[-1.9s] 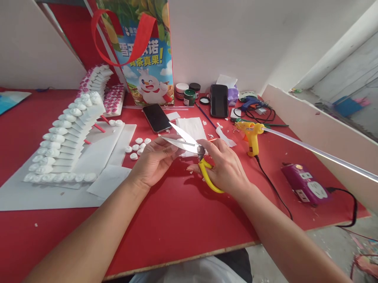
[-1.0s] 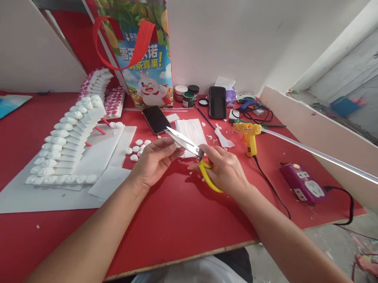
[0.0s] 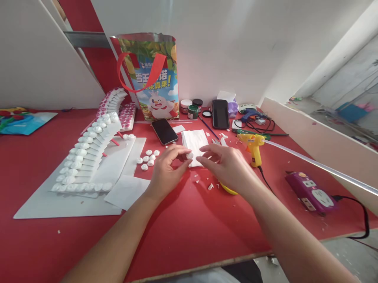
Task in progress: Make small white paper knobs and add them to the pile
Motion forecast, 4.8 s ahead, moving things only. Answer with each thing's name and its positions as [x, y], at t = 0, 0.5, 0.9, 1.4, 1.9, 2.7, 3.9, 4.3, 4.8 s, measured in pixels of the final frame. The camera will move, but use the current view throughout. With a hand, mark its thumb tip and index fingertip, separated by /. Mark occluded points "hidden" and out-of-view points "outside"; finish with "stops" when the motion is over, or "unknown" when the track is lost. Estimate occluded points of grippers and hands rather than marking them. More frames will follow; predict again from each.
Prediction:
small white paper knob: [190, 156] [173, 148] [160, 142] [144, 153] stops
left hand: [193, 158]/[193, 153] [192, 161]/[198, 157] [163, 143]/[163, 140] [144, 153]/[146, 152] [173, 146]/[173, 149] [187, 155]/[191, 156] [188, 152]/[185, 156] [194, 158]/[195, 157] [194, 157]/[194, 156]
right hand: [200, 157]/[201, 154] [186, 157]/[192, 163] [191, 147]/[193, 163] [192, 149]/[194, 164] [197, 147]/[204, 155] [195, 153]/[190, 155] [198, 149]/[193, 153] [200, 148]/[203, 150] [195, 154]/[197, 153]

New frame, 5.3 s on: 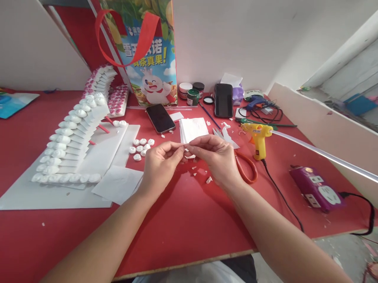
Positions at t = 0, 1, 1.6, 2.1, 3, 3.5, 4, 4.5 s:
white tissue paper sheet: [194, 130] [194, 130] [194, 130] [194, 130] [194, 134] [195, 133] [208, 128] [185, 133]
left hand: [187, 147]/[188, 149] [189, 147]/[191, 151] [187, 149]/[190, 154] [179, 145]/[181, 152] [182, 148]/[186, 148] [182, 149]/[186, 150] [187, 157]/[200, 158] [175, 142]/[178, 142]
right hand: [187, 146]/[193, 145] [192, 144]/[193, 147] [189, 148]/[192, 153] [196, 145]/[195, 151] [198, 151]/[199, 152] [201, 151]/[201, 152] [225, 131]/[225, 134] [213, 140]/[214, 142]

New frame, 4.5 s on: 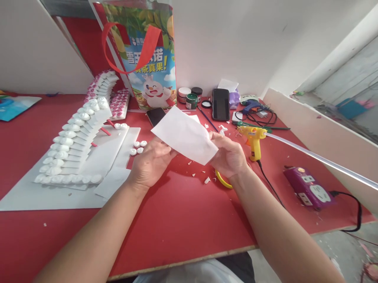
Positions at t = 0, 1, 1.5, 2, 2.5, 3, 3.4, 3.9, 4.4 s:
white tissue paper sheet: [185, 135] [200, 162] [197, 166] [194, 172] [195, 175] [193, 172] [197, 170] [197, 164] [198, 164]
left hand: [175, 144]/[178, 144] [175, 148]/[179, 145] [176, 150]/[179, 153] [176, 152]/[177, 155] [176, 153]/[178, 157] [175, 152]/[182, 149] [190, 153]/[186, 151] [183, 149]/[179, 150] [185, 151]/[185, 148]
right hand: [210, 142]/[211, 143] [200, 143]/[199, 142] [191, 150]/[193, 152] [191, 148]/[193, 159] [188, 152]/[195, 162] [192, 158]/[198, 159] [193, 157]/[198, 156] [193, 157]/[202, 156] [195, 152]/[188, 154]

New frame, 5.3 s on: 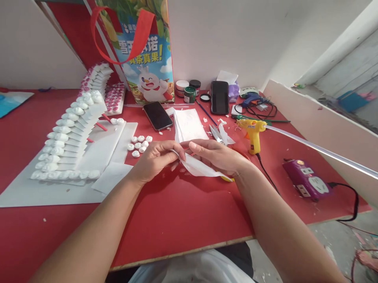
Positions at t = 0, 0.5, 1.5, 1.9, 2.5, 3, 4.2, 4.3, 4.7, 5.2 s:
white tissue paper sheet: [198, 166] [203, 166] [203, 162] [185, 154] [210, 165] [192, 150] [201, 167] stops
left hand: [179, 154]/[183, 161] [177, 150]/[184, 148] [184, 150]/[191, 152] [184, 152]/[180, 161] [187, 150]/[191, 152] [184, 147]/[179, 158] [185, 145]/[191, 144] [187, 144]/[192, 143] [185, 144]/[193, 142] [184, 143]/[189, 143]
right hand: [186, 143]/[179, 153] [182, 152]/[185, 160] [186, 154]/[189, 161] [189, 157]/[192, 163] [191, 150]/[195, 158] [191, 151]/[197, 157] [189, 143]/[192, 145] [187, 144]/[191, 146] [186, 144]/[188, 147] [186, 144]/[188, 148]

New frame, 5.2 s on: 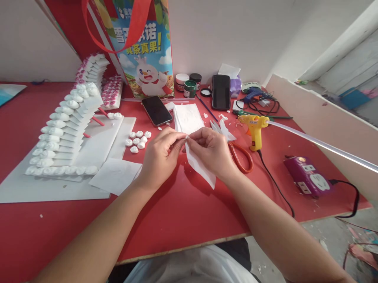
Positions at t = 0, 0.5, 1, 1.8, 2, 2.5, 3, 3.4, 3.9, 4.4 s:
white tissue paper sheet: [200, 164] [198, 162] [200, 161] [205, 168] [203, 172] [201, 170] [202, 167] [204, 165] [205, 163] [197, 166]
right hand: [186, 140]/[188, 144] [186, 138]/[188, 142] [192, 126]/[188, 140] [184, 138]/[191, 143] [188, 141]/[192, 147] [188, 137]/[191, 142] stops

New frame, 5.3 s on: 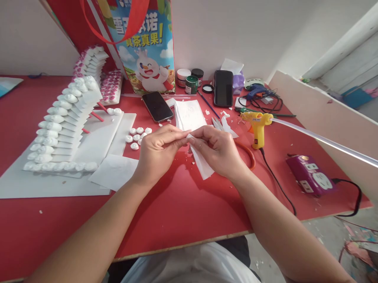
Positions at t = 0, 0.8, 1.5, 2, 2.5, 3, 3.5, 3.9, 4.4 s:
white tissue paper sheet: [201, 161] [206, 150] [203, 154] [196, 156] [199, 156] [196, 155] [197, 151] [201, 143] [203, 142]
left hand: [192, 139]/[196, 137] [189, 135]/[192, 134] [190, 135]/[192, 133] [189, 136]/[192, 133] [190, 136]/[195, 136] [190, 135]/[195, 131] [193, 135]/[196, 132] [187, 132]/[194, 131] [189, 134]/[192, 130]
right hand: [189, 138]/[189, 143] [201, 118]/[192, 135] [187, 136]/[189, 147] [190, 138]/[189, 147] [191, 136]/[187, 144] [190, 134]/[195, 142] [191, 134]/[191, 138] [201, 116]/[195, 133] [191, 142]/[191, 132]

